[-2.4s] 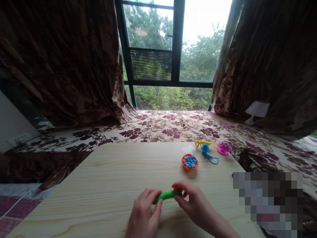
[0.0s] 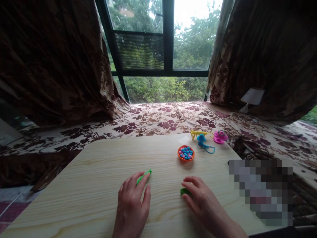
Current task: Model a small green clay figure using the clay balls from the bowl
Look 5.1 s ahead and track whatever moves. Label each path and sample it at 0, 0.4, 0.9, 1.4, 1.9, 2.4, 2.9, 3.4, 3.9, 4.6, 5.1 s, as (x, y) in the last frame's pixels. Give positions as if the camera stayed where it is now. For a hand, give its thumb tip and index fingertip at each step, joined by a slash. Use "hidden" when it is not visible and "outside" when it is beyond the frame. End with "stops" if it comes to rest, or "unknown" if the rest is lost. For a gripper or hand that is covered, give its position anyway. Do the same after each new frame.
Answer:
thin green clay strip: (185, 192) (183, 191) (180, 190) (178, 188) (180, 188) (177, 197) (175, 208) (189, 212) (186, 209) (192, 194) (170, 208)
left hand: (148, 185)/(150, 172) (135, 197)/(129, 181) (138, 196)/(130, 181) stops
right hand: (187, 192)/(180, 184) (176, 211)/(170, 193) (174, 215)/(171, 190) (175, 201)/(176, 179) (177, 202)/(178, 178) (177, 218)/(176, 188) (182, 230)/(176, 202) (188, 234)/(179, 212) outside/(179, 213) (203, 197)/(199, 195) (181, 209)/(177, 209)

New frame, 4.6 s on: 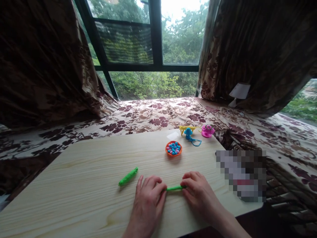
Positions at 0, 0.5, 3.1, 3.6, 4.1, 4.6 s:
thin green clay strip: (175, 188) (150, 206) (151, 202) (148, 201) (145, 199) (142, 198)
left hand: (164, 192)/(169, 188) (156, 206)/(161, 196) unknown
right hand: (186, 190)/(182, 189) (161, 205)/(157, 206) (161, 194)/(158, 200) (170, 196)/(161, 186) (157, 209)/(152, 210) (164, 187)/(161, 182)

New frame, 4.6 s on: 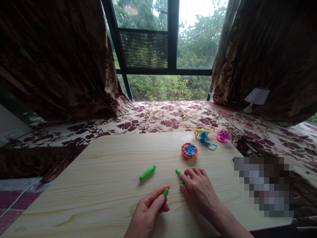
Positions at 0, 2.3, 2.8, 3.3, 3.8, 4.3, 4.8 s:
thin green clay strip: (166, 192) hidden hidden (161, 193) (166, 175) (167, 180) (169, 186)
right hand: (185, 185)/(181, 180) (183, 197)/(179, 192) (186, 197)/(183, 192) (186, 197)/(183, 190) (201, 178)/(199, 174) (197, 184)/(193, 182) (176, 210)/(168, 207)

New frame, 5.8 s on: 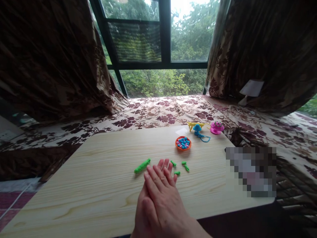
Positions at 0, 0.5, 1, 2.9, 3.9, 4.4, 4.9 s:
left hand: (149, 177)/(155, 161) (143, 176)/(157, 161) (147, 174)/(154, 159) unknown
right hand: (148, 201)/(147, 175) (149, 201)/(149, 174) (145, 211)/(144, 182) (148, 193)/(146, 172) (186, 165)/(179, 164) (195, 136)/(192, 134) (193, 139)/(186, 137)

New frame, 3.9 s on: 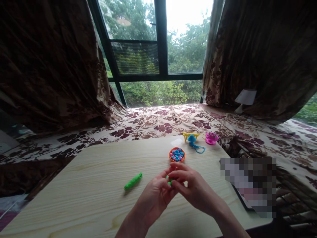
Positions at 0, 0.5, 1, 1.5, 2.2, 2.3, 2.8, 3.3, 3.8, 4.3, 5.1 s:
orange bowl of clay balls: (177, 155) (177, 155) (177, 155) (178, 155) (176, 149) (176, 150) (180, 148) (180, 150) (179, 157) stops
left hand: (172, 188)/(176, 166) (169, 147)/(169, 148) (175, 147)/(176, 146) (173, 149)/(174, 148) (172, 140)/(176, 140) (173, 142)/(176, 141) (176, 143)/(178, 142) (177, 145)/(179, 143) (174, 148)/(176, 149) (172, 147)/(172, 146) (172, 151)/(173, 148)
right hand: (175, 182)/(167, 182) (187, 149)/(184, 146) (186, 152)/(179, 149) (183, 150)/(180, 152) (178, 151)/(177, 143) (178, 152)/(176, 145) (183, 146)/(181, 143) (187, 144)/(184, 144) (185, 152)/(186, 153) (182, 157)/(178, 155) (180, 157)/(178, 155)

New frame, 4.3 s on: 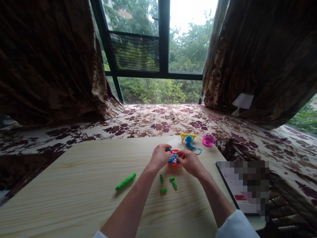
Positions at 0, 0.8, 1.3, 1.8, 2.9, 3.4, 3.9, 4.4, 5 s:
small tapered green clay piece: (161, 178) (161, 178) (163, 180) (148, 189) hidden (145, 201) (149, 196) (150, 196) (145, 199)
left hand: (169, 147)/(169, 147) (168, 152)/(170, 149) (161, 182)/(168, 178) (145, 190)/(150, 184) (130, 189)/(143, 177) (143, 207)/(145, 195) (142, 201)/(147, 194) (144, 199)/(147, 195) (139, 201)/(141, 198)
right hand: (179, 159)/(175, 157) (177, 159)/(174, 156) (176, 182)/(175, 181) (161, 196)/(157, 198) (129, 210)/(122, 198) (146, 195)/(139, 196) (147, 202)/(142, 198) (149, 204)/(144, 204) (154, 193)/(153, 194)

